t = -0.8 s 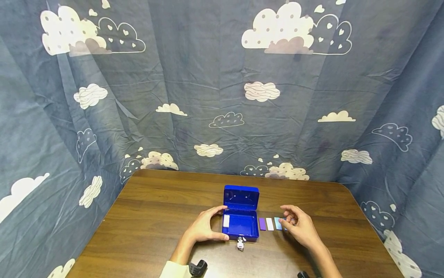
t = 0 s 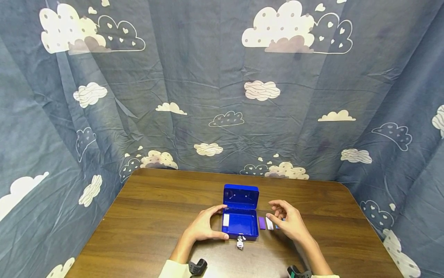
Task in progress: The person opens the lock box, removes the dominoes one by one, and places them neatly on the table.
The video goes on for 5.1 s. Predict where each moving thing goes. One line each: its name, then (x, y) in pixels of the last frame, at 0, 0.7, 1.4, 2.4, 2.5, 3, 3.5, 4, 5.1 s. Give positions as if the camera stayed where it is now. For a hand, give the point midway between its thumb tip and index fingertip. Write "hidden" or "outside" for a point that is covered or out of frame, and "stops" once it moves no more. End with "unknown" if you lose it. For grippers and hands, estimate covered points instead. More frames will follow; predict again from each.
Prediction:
right hand: (273, 209) (260, 208) (245, 213) (235, 217) (235, 217) (232, 220) (232, 221) (233, 221) (239, 221)

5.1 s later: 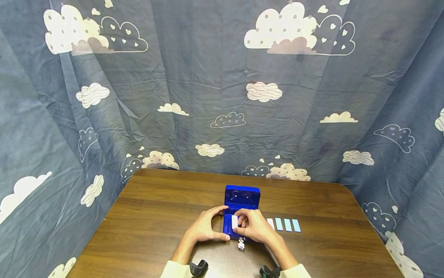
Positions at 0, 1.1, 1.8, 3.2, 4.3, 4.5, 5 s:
white domino: (234, 222) (245, 220) (253, 220) (277, 223) (298, 224) (301, 224) (306, 225)
right hand: (240, 222) (250, 221) (258, 221) (281, 223) (303, 224) (305, 223) (309, 223)

